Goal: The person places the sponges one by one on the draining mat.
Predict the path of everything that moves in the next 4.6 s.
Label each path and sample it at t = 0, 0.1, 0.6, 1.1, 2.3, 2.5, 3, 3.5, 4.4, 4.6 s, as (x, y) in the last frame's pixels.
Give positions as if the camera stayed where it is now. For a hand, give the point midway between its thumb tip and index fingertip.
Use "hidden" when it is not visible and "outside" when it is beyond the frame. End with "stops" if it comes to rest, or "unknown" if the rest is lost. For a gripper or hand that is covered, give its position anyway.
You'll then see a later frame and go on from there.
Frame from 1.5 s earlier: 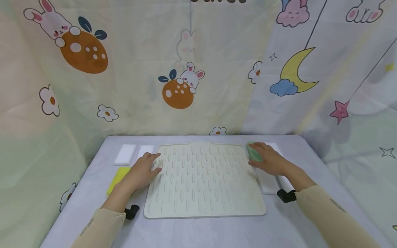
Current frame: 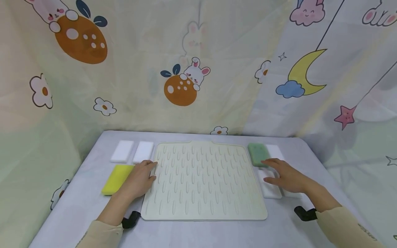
white sponge: (270, 185) (270, 185) (270, 185) (269, 184) (265, 178) (263, 174) (257, 168) (251, 162) (239, 156) (237, 157)
right hand: (265, 172) (265, 173) (265, 176) (265, 182) (261, 178) (259, 175) (254, 169) (247, 163) (236, 156) unknown

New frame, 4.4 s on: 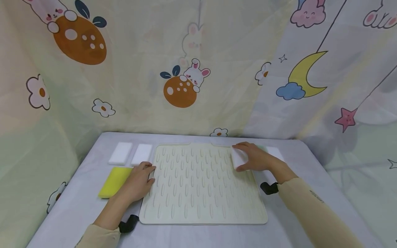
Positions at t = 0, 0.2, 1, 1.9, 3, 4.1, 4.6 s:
white sponge: (239, 158) (238, 159) (230, 160) stops

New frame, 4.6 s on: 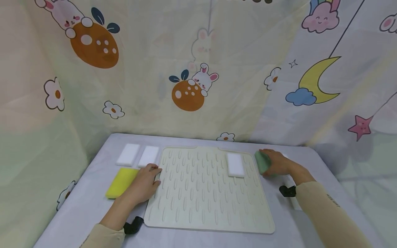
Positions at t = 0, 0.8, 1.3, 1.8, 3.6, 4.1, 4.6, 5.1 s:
green sponge: (264, 162) (263, 162) (262, 160) (257, 158) (230, 158) (224, 159) (219, 161) (216, 162)
right hand: (263, 163) (263, 162) (261, 160) (256, 158) (228, 158) (221, 158) (215, 160) (212, 162)

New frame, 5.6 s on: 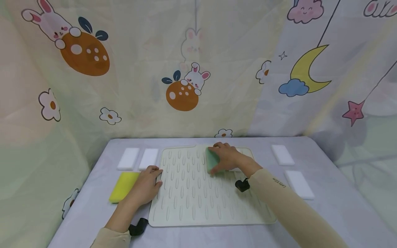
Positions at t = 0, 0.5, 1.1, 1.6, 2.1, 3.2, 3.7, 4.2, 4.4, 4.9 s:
white sponge: (300, 185) (300, 185) (300, 185) (300, 185) (300, 185) (300, 185) (300, 185) (293, 185) (294, 186) (290, 185)
right hand: (210, 160) (215, 159) (228, 159) (241, 160) (255, 163) (283, 177) (289, 183) stops

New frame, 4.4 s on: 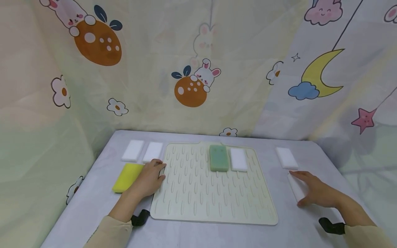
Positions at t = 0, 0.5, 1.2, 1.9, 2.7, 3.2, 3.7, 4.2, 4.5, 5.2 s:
white sponge: (300, 189) (297, 187) (288, 184) (266, 182) (238, 186) (227, 188) (222, 188) stops
right hand: (296, 189) (293, 188) (283, 184) (260, 182) (231, 187) (219, 190) (215, 190) (213, 190) (213, 190) (216, 187)

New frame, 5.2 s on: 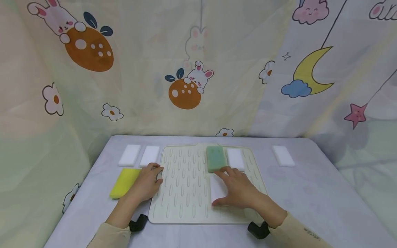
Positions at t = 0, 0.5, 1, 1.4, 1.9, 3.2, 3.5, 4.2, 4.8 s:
right hand: (213, 188) (230, 176) (247, 168) (259, 163) (271, 159) (282, 156) stops

